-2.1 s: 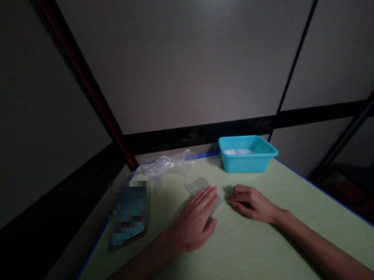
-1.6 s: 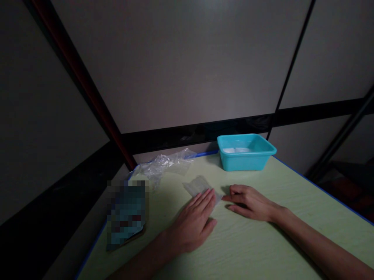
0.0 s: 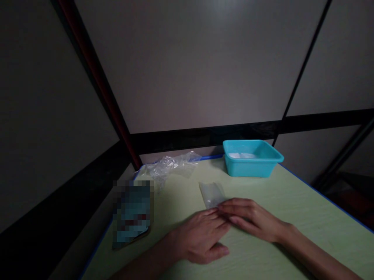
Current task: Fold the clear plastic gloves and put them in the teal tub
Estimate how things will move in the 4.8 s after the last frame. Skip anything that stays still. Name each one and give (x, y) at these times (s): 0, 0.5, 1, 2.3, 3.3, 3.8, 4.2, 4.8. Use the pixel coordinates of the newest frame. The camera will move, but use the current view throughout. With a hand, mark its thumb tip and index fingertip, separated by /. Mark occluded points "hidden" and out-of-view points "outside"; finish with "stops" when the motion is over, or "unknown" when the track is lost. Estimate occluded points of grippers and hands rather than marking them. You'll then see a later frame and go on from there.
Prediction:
folded clear plastic glove: (214, 198) (211, 189) (214, 205) (213, 191) (215, 195) (219, 204) stops
left hand: (231, 255)/(236, 228) (231, 259)/(237, 223) (231, 257)/(241, 222) (228, 256)/(236, 225) (232, 260)/(239, 219) (215, 216)/(212, 190) (218, 222)/(211, 191) (218, 222)/(211, 192)
right hand: (233, 221)/(218, 213) (213, 212)/(199, 198) (202, 198)/(194, 182) (219, 215)/(205, 204) (223, 191)/(212, 185) (228, 213)/(217, 189) unknown

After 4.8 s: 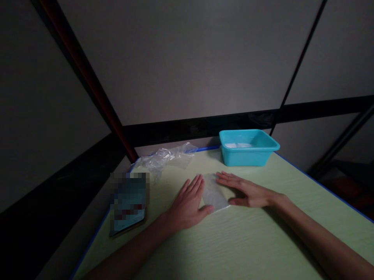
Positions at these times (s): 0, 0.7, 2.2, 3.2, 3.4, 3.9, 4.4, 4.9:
right hand: (232, 204)/(216, 180) (230, 206)/(215, 181) (225, 208)/(213, 180) (230, 205)/(215, 181) (229, 205)/(214, 180) (229, 206)/(215, 180) (226, 206)/(214, 180) (226, 204)/(214, 179)

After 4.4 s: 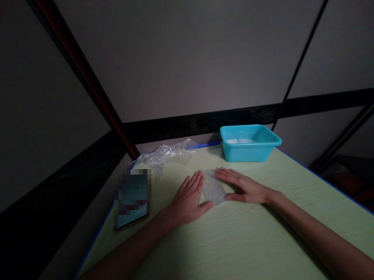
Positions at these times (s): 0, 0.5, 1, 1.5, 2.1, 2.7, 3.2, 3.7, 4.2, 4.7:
right hand: (227, 201)/(215, 175) (227, 199)/(215, 175) (227, 200)/(215, 175) (226, 199)/(217, 173) (226, 200)/(220, 167) (227, 200)/(219, 168) (226, 199)/(219, 168) (227, 199)/(219, 169) (227, 199)/(219, 170) (231, 196)/(231, 200)

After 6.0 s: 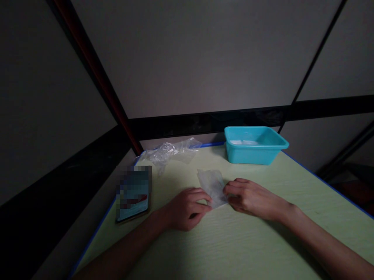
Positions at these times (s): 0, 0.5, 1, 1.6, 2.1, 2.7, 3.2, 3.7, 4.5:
folded clear plastic glove: (213, 188) (214, 189) (213, 190) (214, 189) (212, 182) (211, 182) (205, 184) (207, 183) (210, 187)
left hand: (204, 213)/(213, 215) (208, 219)/(211, 201) (208, 203)/(212, 203) (207, 204)/(213, 201) (204, 191)/(199, 169) (204, 188)/(198, 168) (203, 186)/(197, 170) (203, 186)/(206, 173) (212, 199)/(211, 179)
right hand: (230, 201)/(236, 206) (233, 203)/(229, 206) (230, 215)/(222, 206) (225, 207)/(221, 207) (216, 180)/(220, 181) (218, 177)/(215, 173) unknown

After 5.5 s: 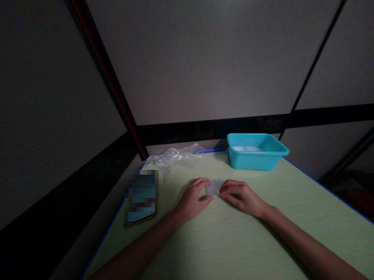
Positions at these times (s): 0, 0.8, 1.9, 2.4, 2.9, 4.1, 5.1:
folded clear plastic glove: (215, 187) (217, 189) (225, 181) (254, 144) (254, 151) (253, 154) (247, 164)
teal plastic tub: (257, 152) (257, 152) (257, 152) (253, 149) (256, 150) (259, 158) (263, 156)
left hand: (212, 197)/(214, 187) (212, 190)/(210, 192) (207, 170)/(207, 174) (229, 143)/(228, 147) (227, 149)/(226, 152) (226, 153)/(226, 160) (229, 152)/(231, 156)
right hand: (222, 196)/(219, 199) (227, 186)/(226, 187) (230, 173)/(227, 175) (258, 138)/(256, 139) (266, 141)/(258, 140) (256, 148)/(253, 151) (260, 158)/(242, 164)

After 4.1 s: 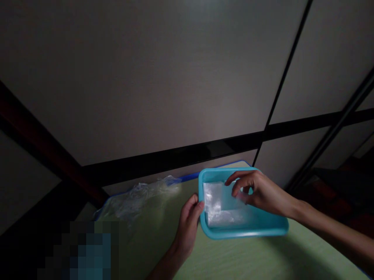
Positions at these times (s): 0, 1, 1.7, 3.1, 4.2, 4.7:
folded clear plastic glove: (234, 198) (229, 210) (227, 212) (229, 179) stops
teal plastic tub: (241, 205) (245, 208) (249, 209) (234, 179) (233, 179) (235, 186)
left hand: (203, 202)/(204, 208) (206, 203)/(209, 205) (206, 202)/(209, 204) (213, 178)/(211, 183) (210, 181)/(209, 186) (179, 251)/(178, 249)
right hand: (237, 194)/(233, 201) (242, 205)/(222, 220) (228, 218)/(213, 216) (255, 190)/(250, 190) (252, 186)/(250, 187) (179, 214)/(181, 212)

